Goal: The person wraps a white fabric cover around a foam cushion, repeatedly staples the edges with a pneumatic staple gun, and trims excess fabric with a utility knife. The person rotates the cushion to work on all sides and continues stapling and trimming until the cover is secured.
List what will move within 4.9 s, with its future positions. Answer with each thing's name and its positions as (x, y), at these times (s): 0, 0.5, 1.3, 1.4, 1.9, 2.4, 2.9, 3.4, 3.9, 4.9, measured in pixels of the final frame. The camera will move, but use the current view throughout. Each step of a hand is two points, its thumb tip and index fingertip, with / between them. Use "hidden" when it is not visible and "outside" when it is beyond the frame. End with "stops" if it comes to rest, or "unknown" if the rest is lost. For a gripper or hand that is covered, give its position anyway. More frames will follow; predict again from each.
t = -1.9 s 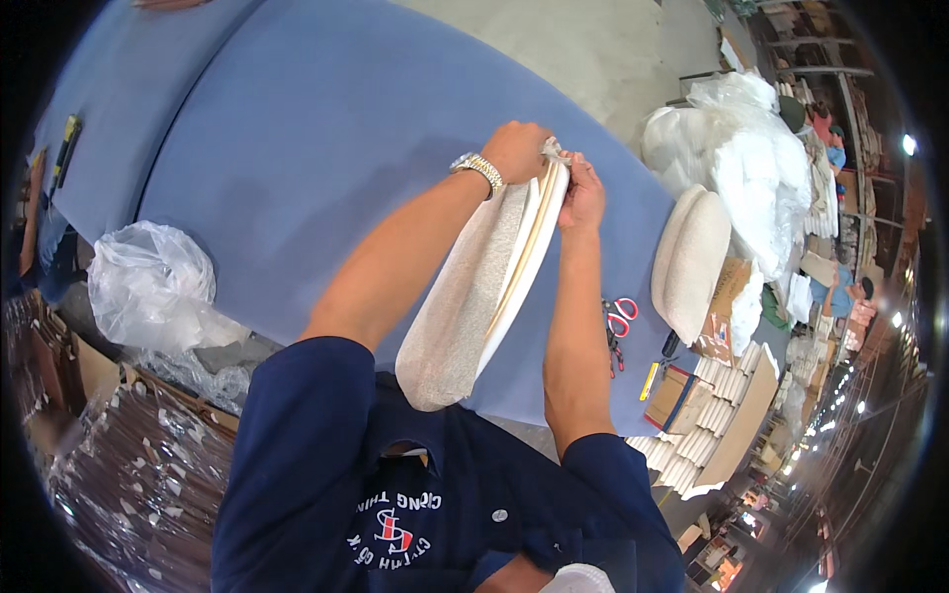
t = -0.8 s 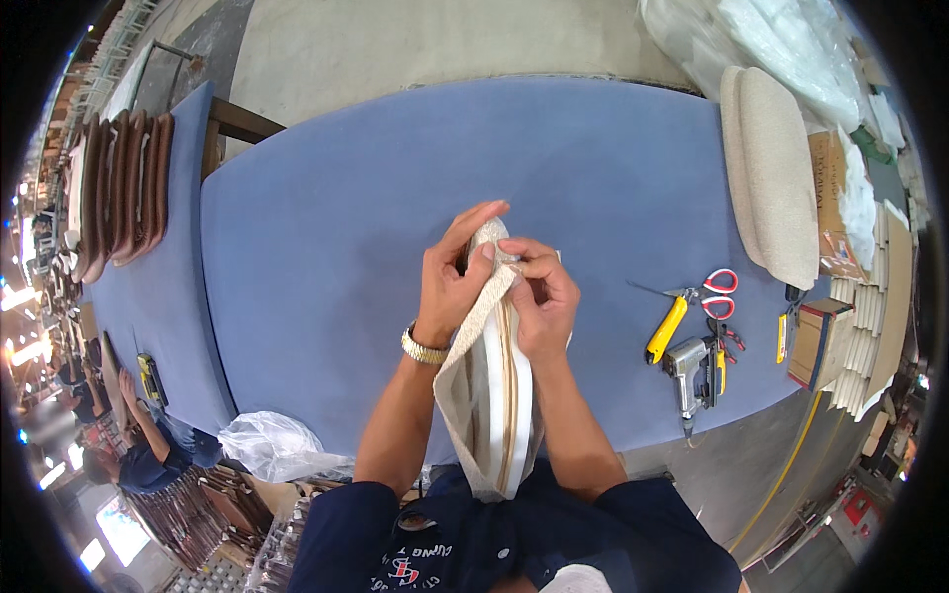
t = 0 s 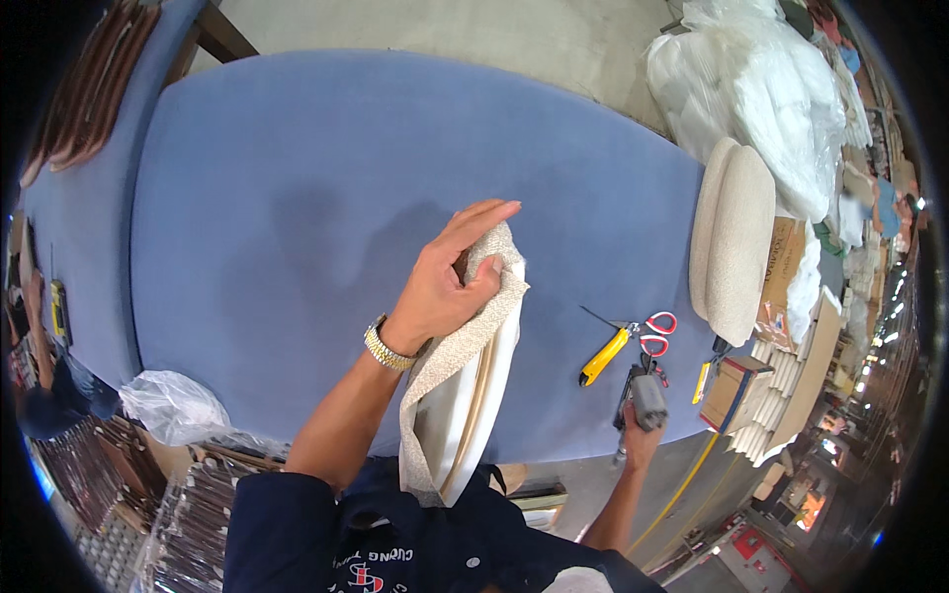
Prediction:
cushion with loose beige fabric cover: (463, 363) (462, 353) (456, 337) (454, 336) (468, 333) (455, 318) (454, 311) (473, 361) (479, 380) (479, 375)
silver pneumatic staple gun: (645, 400) (576, 324) (550, 300) (545, 298) (557, 300) (540, 291) (541, 291) (561, 286) (566, 389) (524, 404)
left hand: (489, 268)/(515, 209) (494, 280)/(523, 215) (487, 295)/(518, 209) (483, 294)/(515, 207) (541, 190)/(526, 248) (529, 189)/(505, 247) (529, 187)/(503, 245) (541, 188)/(536, 236) (533, 272)/(515, 220) (478, 273)/(501, 255)
right hand: (624, 407)/(646, 388) (582, 349)/(562, 260) (571, 331)/(528, 258) (567, 329)/(522, 254) (580, 330)/(537, 256) (564, 312)/(523, 249) (568, 308)/(521, 242) (580, 318)/(540, 235) (547, 398)/(580, 358) (595, 340)/(616, 322)

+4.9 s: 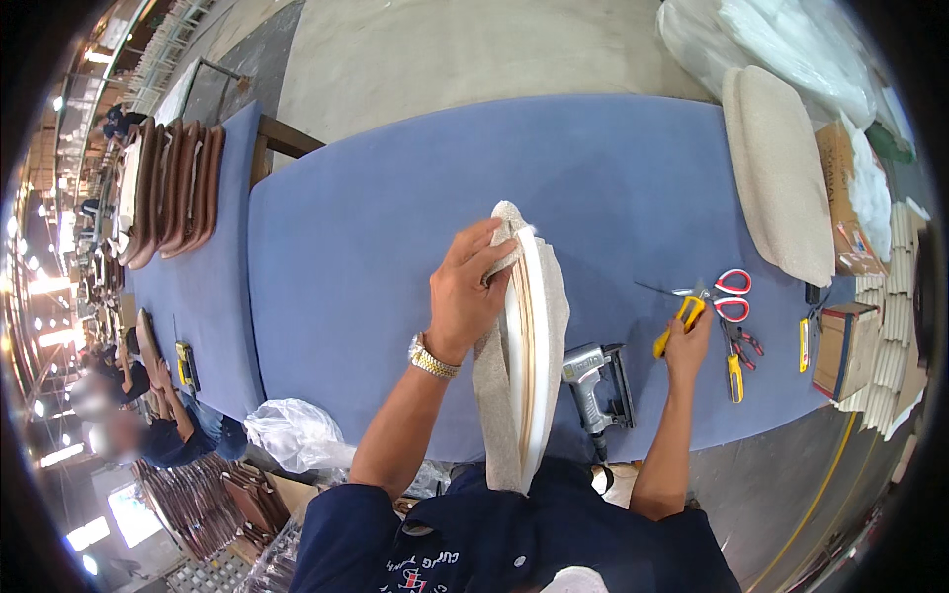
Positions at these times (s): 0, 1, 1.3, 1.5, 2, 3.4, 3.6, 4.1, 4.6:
cushion with loose beige fabric cover: (520, 348) (519, 341) (511, 346) (525, 346) (468, 376) (404, 360) (396, 393) (412, 415) (406, 426)
large yellow utility knife: (681, 323) (554, 227) (617, 281) (642, 306) stops
left hand: (503, 261)/(513, 241) (496, 251)/(491, 250) (506, 223)/(503, 217) (527, 167)/(541, 191) (363, 233)/(393, 248) (477, 430)/(429, 400) (466, 443)/(413, 423) (486, 465)/(436, 461) (474, 467)/(438, 469)
right hand: (668, 317)/(686, 295) (529, 233)/(536, 228) (599, 258)/(605, 263) (631, 293)/(648, 269) (503, 410)/(506, 333) (429, 434)/(420, 425) (434, 451)/(421, 444) (458, 466)/(449, 452) (452, 468)/(446, 456)

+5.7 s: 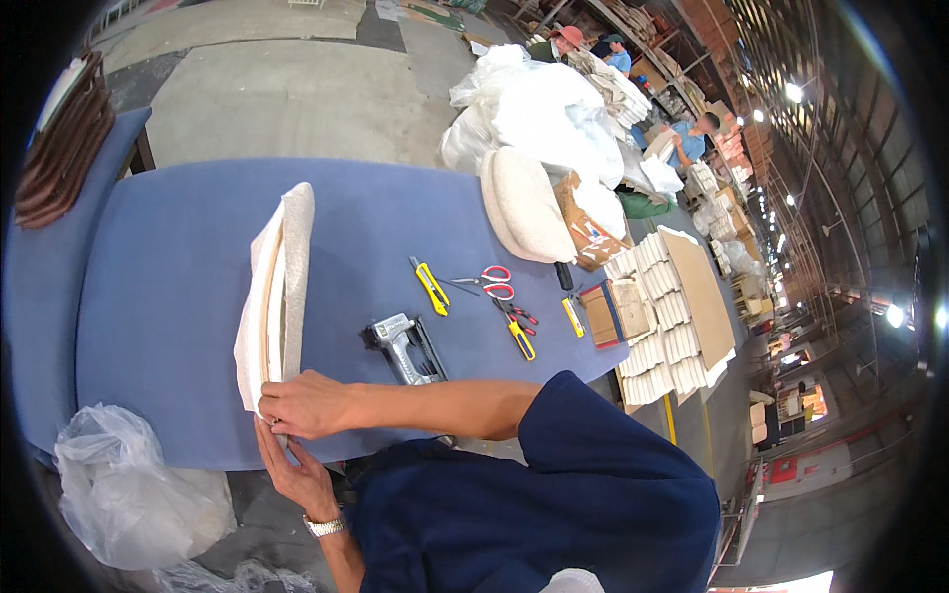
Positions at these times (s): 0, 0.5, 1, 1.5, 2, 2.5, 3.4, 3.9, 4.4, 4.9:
cushion with loose beige fabric cover: (276, 304) (272, 301) (273, 302) (270, 335) (263, 341) (269, 331) (273, 343) stops
silver pneumatic staple gun: (406, 350) (406, 350) (406, 350) (406, 350) (406, 350) (406, 350) (414, 341) (332, 407) (343, 413) (343, 440)
left hand: (286, 440)/(258, 421) (266, 442)/(243, 432) (266, 442)/(237, 429) (306, 440)/(273, 433) (302, 436)/(274, 419) (297, 437)/(268, 417) (302, 431)/(275, 413) (308, 430)/(280, 409) (312, 435)/(283, 413) (313, 441)/(282, 417)
right hand: (276, 433)/(273, 415) (259, 438)/(258, 420) (252, 439)/(251, 422) (289, 422)/(289, 418) (286, 417)/(288, 412) (293, 412)/(292, 404) (414, 371)/(402, 355) (348, 423)/(305, 397) (354, 429)/(309, 401) (357, 455)/(302, 413)

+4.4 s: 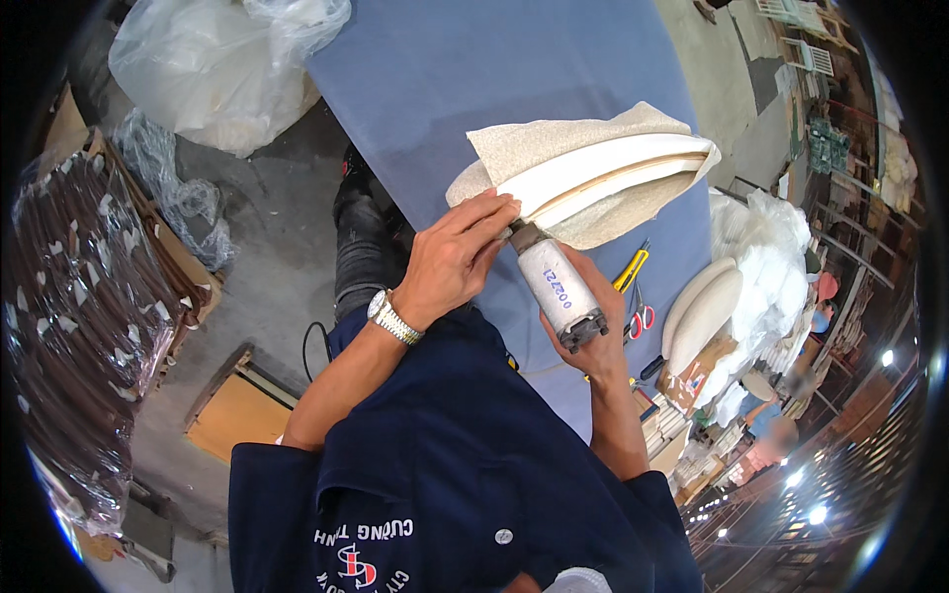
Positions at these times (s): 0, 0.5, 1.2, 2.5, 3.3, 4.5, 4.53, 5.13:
cushion with loose beige fabric cover: (590, 175) (593, 174) (589, 174) (396, 177) (478, 117) (594, 193) (593, 193) (572, 191)
silver pneumatic staple gun: (558, 288) (529, 302) (536, 302) (572, 299) stops
large yellow utility knife: (629, 273) (629, 273) (629, 273) (627, 260) (601, 152) (774, 233) (778, 229) (742, 177)
left hand: (492, 245)/(515, 208) (488, 250)/(513, 211) (482, 249)/(506, 211) (304, 80)/(339, 56) (472, 121)/(488, 124) (636, 110)/(639, 91) stops
right hand: (541, 303)/(555, 242) (513, 319)/(543, 242) (519, 307)/(540, 239) (601, 261)/(617, 266) (558, 154)/(552, 144) (745, 230)/(746, 186) (748, 229)/(746, 185) (742, 164)/(732, 133)

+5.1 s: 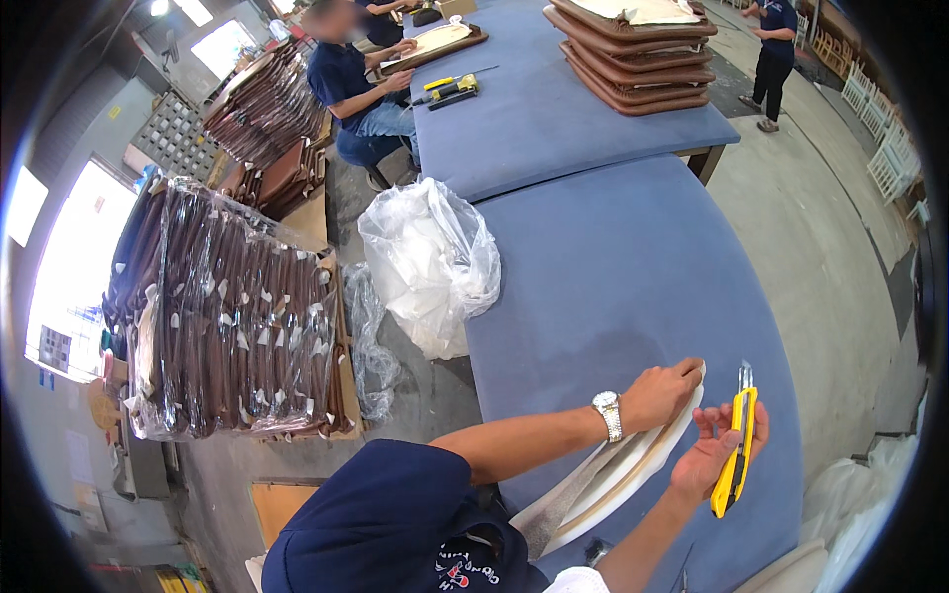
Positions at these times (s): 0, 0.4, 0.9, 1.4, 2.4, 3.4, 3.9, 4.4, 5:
cushion with loose beige fabric cover: (612, 467) (610, 475) (628, 460) (631, 458) (626, 460) (627, 460) (628, 459) (623, 461) (613, 479)
large yellow utility knife: (734, 448) (725, 437) (706, 442) (710, 431) (709, 435) (716, 436) (718, 431) (717, 432) (703, 442)
right hand: (741, 434)/(761, 402) (729, 404)/(742, 393) (693, 417)/(711, 401) (693, 411)/(712, 391) (689, 414)/(703, 396) (693, 410)/(713, 394) (692, 406)/(710, 390) (689, 407)/(705, 391) (696, 422)/(710, 403)

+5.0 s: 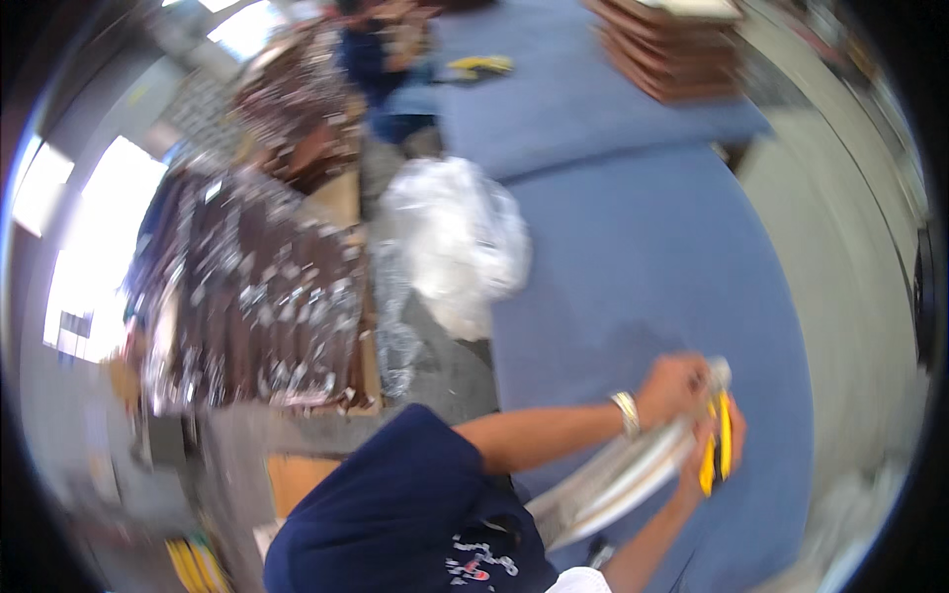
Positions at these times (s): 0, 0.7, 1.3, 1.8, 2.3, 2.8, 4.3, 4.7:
cushion with loose beige fabric cover: (626, 471) (642, 453) (648, 422) (634, 437) (620, 415) (608, 360) (610, 380) (610, 380)
large yellow utility knife: (716, 440) hidden hidden hidden (660, 566) stops
left hand: (701, 386)/(702, 376) (686, 402)/(693, 394) (631, 421)/(640, 418) (622, 422)/(621, 427) (607, 417)/(624, 418) (565, 446)/(562, 452) (532, 528)/(529, 528) (581, 556)/(583, 553)
right hand: (713, 420)/(728, 400) (672, 556)/(688, 561) (642, 454)/(660, 431) (646, 469)/(650, 464) (606, 441)/(606, 462) (594, 434)/(596, 439) (490, 547)/(483, 543) (449, 571)/(453, 570)

